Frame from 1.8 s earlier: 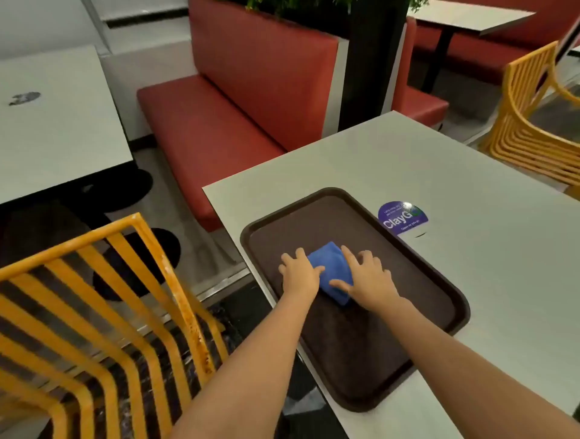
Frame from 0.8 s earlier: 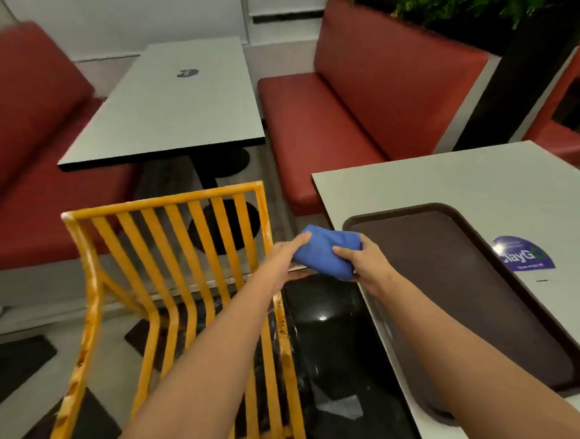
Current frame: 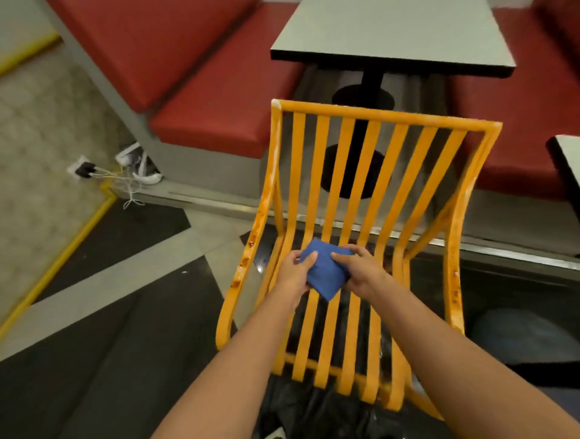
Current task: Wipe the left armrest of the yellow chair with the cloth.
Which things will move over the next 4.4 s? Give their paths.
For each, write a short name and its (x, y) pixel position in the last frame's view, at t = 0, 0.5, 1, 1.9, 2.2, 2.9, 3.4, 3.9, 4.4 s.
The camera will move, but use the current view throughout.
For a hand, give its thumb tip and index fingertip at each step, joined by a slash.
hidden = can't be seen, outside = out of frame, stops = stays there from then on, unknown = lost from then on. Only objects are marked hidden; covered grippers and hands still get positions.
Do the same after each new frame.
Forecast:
blue cloth: (325, 267) (249, 288) (232, 293) (229, 286) (232, 276) (235, 268) (230, 276) (234, 267) (235, 263)
left hand: (317, 253)/(314, 255) (213, 291)/(216, 289) (211, 306)/(231, 309) (210, 312)/(217, 306) (214, 307)/(219, 301) (227, 306)/(216, 296) (226, 306)/(217, 296) (228, 305)/(228, 298) (229, 303)/(221, 290)
right hand: (329, 255)/(338, 248) (252, 271)/(254, 259) (237, 280)/(227, 261) (249, 304)/(213, 289) (246, 293)/(224, 271) (235, 283)/(229, 261) (231, 291)/(223, 272) (239, 278)/(227, 261) (237, 274)/(229, 257)

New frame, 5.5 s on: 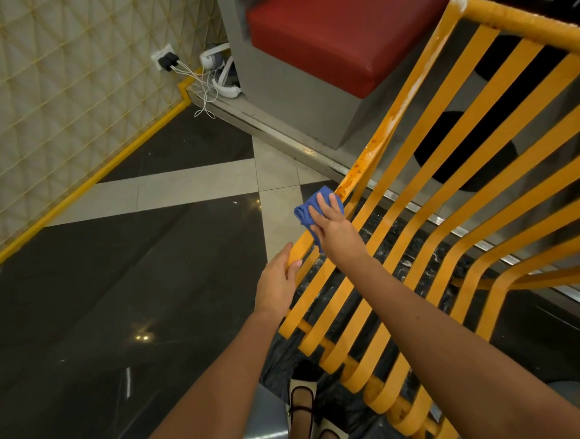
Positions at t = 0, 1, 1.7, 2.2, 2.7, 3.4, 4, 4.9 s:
blue cloth: (317, 210) (304, 226) (324, 200) (324, 200) (324, 202) (330, 194) (321, 209) (329, 194)
left hand: (297, 257)/(288, 237) (298, 261)/(296, 251) (305, 249)/(295, 236) (304, 249)/(297, 236) (304, 249)/(293, 231) (304, 256)/(302, 228) (299, 258)/(299, 227) (309, 245)/(306, 220)
right hand: (314, 223)/(310, 201) (301, 245)/(298, 221) (321, 214)/(317, 194) (320, 216)/(317, 195) (316, 221)/(320, 194) (327, 205)/(325, 185) (318, 227)/(315, 206) (327, 210)/(325, 189)

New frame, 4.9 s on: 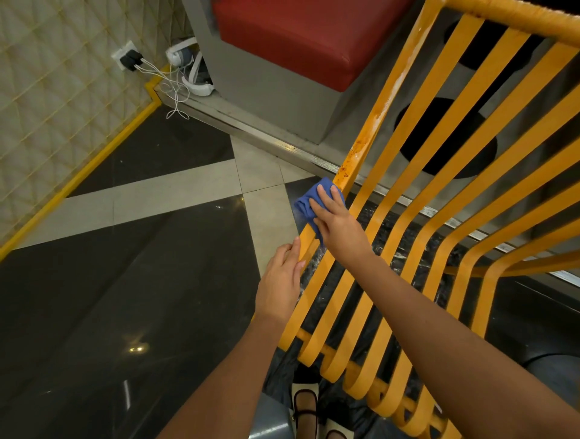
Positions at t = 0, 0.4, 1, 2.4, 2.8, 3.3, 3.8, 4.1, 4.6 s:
blue cloth: (316, 202) (322, 197) (320, 200) (332, 178) (331, 178) (339, 168) (340, 164) (348, 151) (348, 149)
left hand: (300, 260)/(295, 232) (301, 255)/(297, 231) (312, 253)/(304, 224) (313, 243)/(312, 213) (314, 239)/(312, 211) (316, 235)/(315, 208) (330, 212)/(326, 185) (330, 212)/(324, 186) (332, 206)/(326, 182)
right hand: (316, 219)/(312, 197) (319, 213)/(316, 191) (318, 220)/(314, 197) (327, 198)/(325, 175) (331, 191)/(326, 172) (334, 180)/(330, 161) (341, 197)/(332, 169) (351, 174)/(339, 145) (346, 169)/(339, 146)

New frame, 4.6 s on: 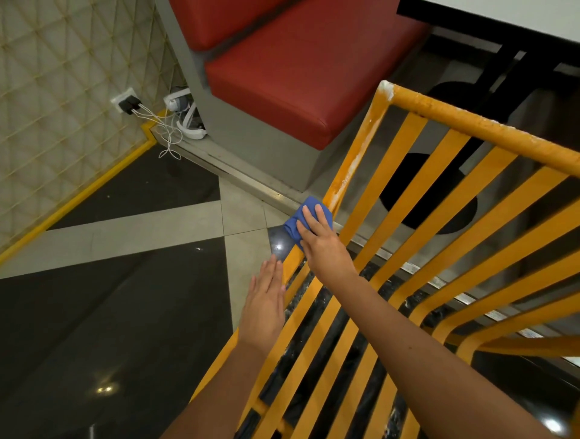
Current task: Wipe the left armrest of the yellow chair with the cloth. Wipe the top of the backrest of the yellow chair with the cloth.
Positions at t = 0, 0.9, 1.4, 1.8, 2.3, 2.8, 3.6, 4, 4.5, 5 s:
blue cloth: (307, 221) (323, 221) (324, 219) (330, 209) (330, 210) (328, 208) (320, 211) (330, 196) (329, 194) (334, 193)
left hand: (284, 282)/(279, 256) (332, 219)/(305, 199) (332, 219)/(308, 197) (338, 210)/(313, 188) (337, 212)/(313, 190) (341, 211)/(315, 188) (330, 233)/(325, 196) (343, 211)/(336, 177) (342, 212)/(336, 174) (350, 207)/(331, 182)
right hand: (304, 240)/(298, 216) (386, 201)/(387, 173) (424, 129)/(439, 95) (429, 132)/(441, 102) (429, 132)/(441, 100) (428, 133)/(441, 99) (424, 139)/(441, 97) (421, 142)/(441, 99) (421, 136)/(441, 99) (419, 133)/(440, 100)

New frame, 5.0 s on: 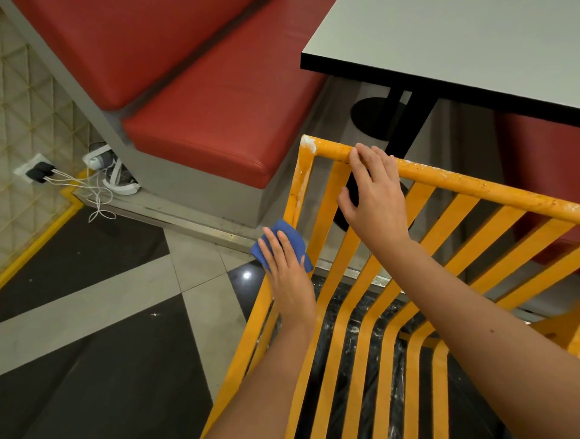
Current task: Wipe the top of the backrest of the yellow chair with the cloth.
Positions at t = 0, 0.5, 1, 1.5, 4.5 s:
blue cloth: (282, 246) (287, 242) (289, 242) (297, 239) (304, 167)
left hand: (301, 257)/(276, 235) (307, 242)/(274, 231) (303, 240)/(274, 232) (319, 246)/(289, 228) (323, 176)/(292, 147)

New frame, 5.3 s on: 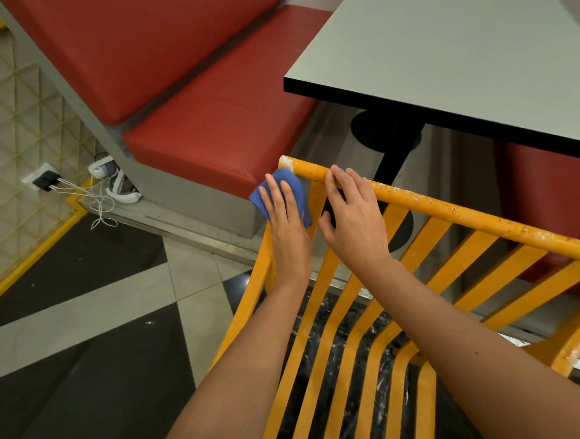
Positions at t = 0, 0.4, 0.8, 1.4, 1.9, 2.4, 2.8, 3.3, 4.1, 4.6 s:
blue cloth: (281, 196) (281, 188) (281, 181) (281, 169) (287, 166) (293, 164) (300, 161) (318, 164) (296, 162) (332, 169)
right hand: (327, 210)/(334, 174) (327, 209)/(334, 174) (327, 204)/(333, 175) (353, 211)/(356, 174) (350, 207)/(355, 177) (348, 207)/(355, 181) (348, 204)/(356, 178) (349, 206)/(355, 179) (378, 203)/(385, 176) (378, 203)/(385, 176)

